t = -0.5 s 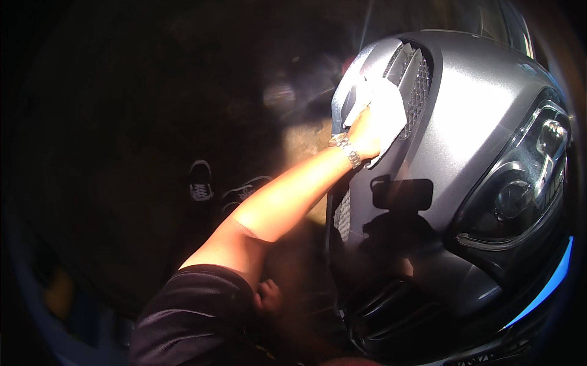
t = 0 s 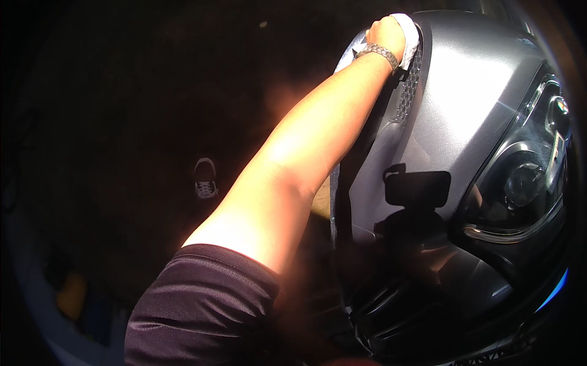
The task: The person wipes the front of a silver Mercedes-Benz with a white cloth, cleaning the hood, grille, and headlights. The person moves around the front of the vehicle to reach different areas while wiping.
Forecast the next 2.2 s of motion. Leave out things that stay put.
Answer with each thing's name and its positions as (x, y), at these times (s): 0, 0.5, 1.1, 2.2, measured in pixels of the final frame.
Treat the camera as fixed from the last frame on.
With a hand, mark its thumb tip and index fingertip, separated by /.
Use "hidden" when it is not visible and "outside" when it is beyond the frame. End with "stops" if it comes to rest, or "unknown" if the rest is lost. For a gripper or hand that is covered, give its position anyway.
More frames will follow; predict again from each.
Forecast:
white cloth: (404, 37) (346, 124) (351, 141) (342, 142)
left hand: (404, 27)/(398, 30) (359, 123)/(360, 126) (359, 149)/(359, 144) (348, 154)/(348, 139)

